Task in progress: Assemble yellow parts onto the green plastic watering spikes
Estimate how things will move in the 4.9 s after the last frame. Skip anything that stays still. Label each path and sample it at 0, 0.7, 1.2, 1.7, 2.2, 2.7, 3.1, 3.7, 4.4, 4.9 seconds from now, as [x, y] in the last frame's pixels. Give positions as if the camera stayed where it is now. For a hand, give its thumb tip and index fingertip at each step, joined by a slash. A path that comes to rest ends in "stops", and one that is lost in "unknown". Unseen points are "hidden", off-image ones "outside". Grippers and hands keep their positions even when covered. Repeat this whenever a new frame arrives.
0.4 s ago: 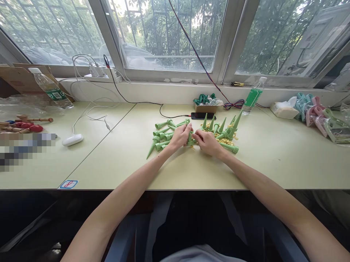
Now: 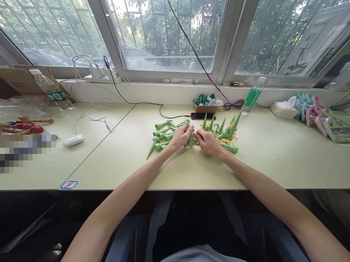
right hand: [194, 134]/[199, 140] [194, 133]/[199, 142] [193, 134]/[199, 142] [192, 136]/[191, 136] [193, 137]/[188, 133] [192, 138]/[189, 135] [192, 138]/[190, 138] [192, 138]/[194, 144] stops

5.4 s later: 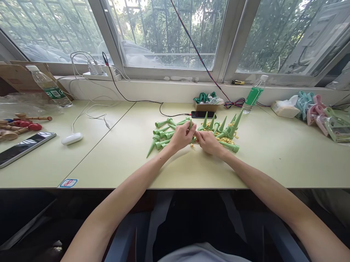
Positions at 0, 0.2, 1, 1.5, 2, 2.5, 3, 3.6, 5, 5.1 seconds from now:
green plastic watering spike: [191, 131] [191, 131] [190, 133] [188, 135] [191, 135] [191, 133] [193, 130] [195, 128] [196, 126] [197, 125]
small yellow valve part: hidden hidden hidden [193, 133] hidden hidden hidden hidden [201, 129] [201, 129]
left hand: [196, 125]/[192, 132] [196, 126]/[192, 132] [193, 123]/[187, 131] [188, 122]/[188, 128] [192, 120]/[193, 130] [194, 121]/[192, 130] [199, 125]/[195, 132] [192, 117]/[194, 125] [200, 130]/[197, 122] [201, 129]/[196, 124]
right hand: [194, 131]/[198, 142] [194, 131]/[199, 142] [193, 135]/[194, 135] [192, 136]/[193, 134] [194, 132]/[199, 138] [194, 130]/[198, 138] [197, 129]/[202, 138] [202, 123]/[205, 133] stops

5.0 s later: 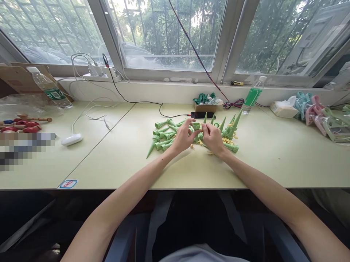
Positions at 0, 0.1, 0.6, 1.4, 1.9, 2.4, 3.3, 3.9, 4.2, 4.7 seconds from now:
green plastic watering spike: [196, 127] [196, 126] [196, 127] [196, 131] [198, 134] [198, 129] [197, 127] [194, 127] [194, 128] [193, 131]
left hand: [200, 130]/[197, 123] [201, 130]/[196, 124] [193, 118]/[194, 126] [197, 122]/[195, 129] [200, 127]/[196, 126] [201, 132]/[197, 123] [198, 130]/[198, 127] [195, 126]/[195, 132] [195, 125]/[193, 134] [196, 126]/[190, 136]
right hand: [202, 123]/[206, 134] [202, 123]/[205, 133] [202, 122]/[204, 133] [200, 124]/[202, 134] [200, 124]/[205, 134] [201, 125]/[207, 135] [200, 127]/[204, 136] [195, 130]/[201, 137] [194, 132]/[201, 139] [194, 133]/[201, 140]

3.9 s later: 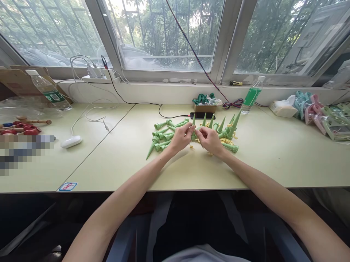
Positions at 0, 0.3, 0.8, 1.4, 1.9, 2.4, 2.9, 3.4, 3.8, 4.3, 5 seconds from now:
left hand: [195, 126]/[194, 133] [195, 126]/[192, 135] [195, 126]/[190, 137] [197, 128]/[193, 136] [198, 129]/[193, 136] [199, 129]/[196, 136] [197, 129]/[195, 136] [197, 129]/[195, 136] [198, 129]/[195, 136] [199, 130]/[197, 135] [198, 129]/[193, 140]
right hand: [195, 130]/[201, 138] [193, 132]/[201, 139] [194, 134]/[201, 140] [193, 135]/[196, 142] [194, 135]/[197, 142] [192, 133]/[197, 141] [191, 133]/[197, 141] [191, 132]/[197, 141] [192, 133]/[196, 141] [194, 136]/[197, 142] [193, 138]/[196, 144]

